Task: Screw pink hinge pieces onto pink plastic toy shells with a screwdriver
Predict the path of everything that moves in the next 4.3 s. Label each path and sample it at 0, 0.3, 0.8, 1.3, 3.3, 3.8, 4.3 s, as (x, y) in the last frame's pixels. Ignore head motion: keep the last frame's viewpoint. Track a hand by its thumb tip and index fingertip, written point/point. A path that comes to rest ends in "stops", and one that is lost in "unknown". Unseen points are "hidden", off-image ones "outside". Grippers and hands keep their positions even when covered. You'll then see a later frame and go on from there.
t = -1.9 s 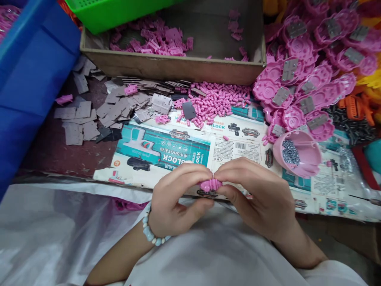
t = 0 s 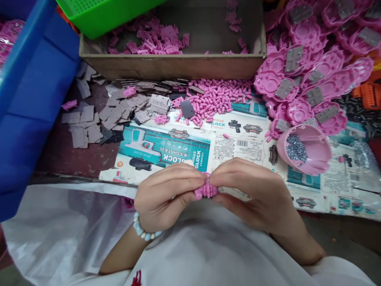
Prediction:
pink toy shell: (206, 189) (207, 191) (220, 184) (215, 184) hidden (230, 181) (230, 181)
gray electric screwdriver: (370, 192) (370, 192) (370, 192) (370, 192) outside outside outside
pink bowl of screws: (304, 149) (304, 149) (304, 149) (304, 149) (304, 149) (325, 148) (300, 106)
left hand: (203, 195)/(211, 189) (203, 199)/(210, 194) (222, 188)/(225, 183) (220, 190)/(222, 182) (292, 165)/(291, 168) (282, 147)/(280, 150) (273, 117)/(265, 122)
right hand: (214, 197)/(210, 192) (216, 197)/(218, 203) (227, 190)/(223, 183) (220, 189)/(219, 187) outside outside outside

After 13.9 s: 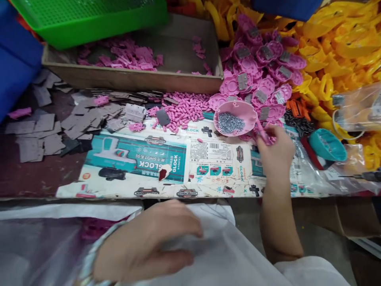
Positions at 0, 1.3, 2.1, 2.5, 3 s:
pink toy shell: (264, 133) (180, 178) (149, 191) (159, 178) (182, 176)
small pink hinge piece: hidden (129, 125) (127, 129) (186, 160) (178, 162)
right hand: (260, 135)/(264, 128) (183, 173)/(183, 175) (134, 126)/(132, 128) (192, 163)/(189, 159) (193, 167)/(187, 166)

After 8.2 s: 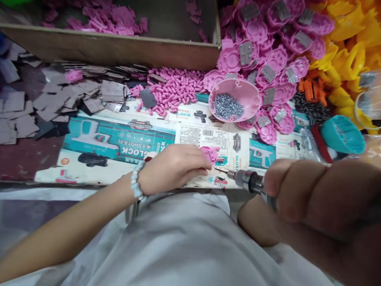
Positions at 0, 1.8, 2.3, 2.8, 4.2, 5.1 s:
pink toy shell: (207, 156) (198, 159) (159, 171) hidden hidden hidden
pink toy shell: hidden hidden hidden (252, 126) (142, 154) (129, 170)
small pink hinge piece: (214, 153) (211, 155) (174, 166) hidden hidden hidden
left hand: (210, 169)/(211, 171) (190, 171)/(190, 163) (166, 179)/(163, 170) unknown

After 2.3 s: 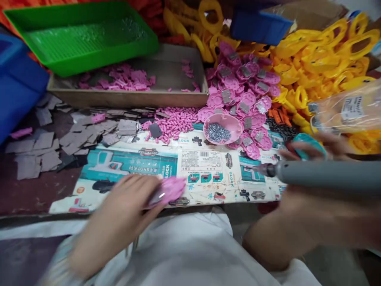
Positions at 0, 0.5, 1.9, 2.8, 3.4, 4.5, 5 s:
pink toy shell: hidden (238, 147) (157, 177) (145, 191) (163, 181) (156, 188) (162, 185)
gray electric screwdriver: (324, 175) (361, 165) (361, 165) (361, 165) (361, 165) hidden hidden
small pink hinge piece: hidden hidden hidden hidden (191, 165) hidden (166, 175)
right hand: (316, 166)/(310, 141) (232, 145)/(236, 134) (161, 166)/(157, 168) (142, 120)/(134, 124) (196, 166)/(190, 161) (168, 165)/(160, 163) (170, 172)/(167, 172)

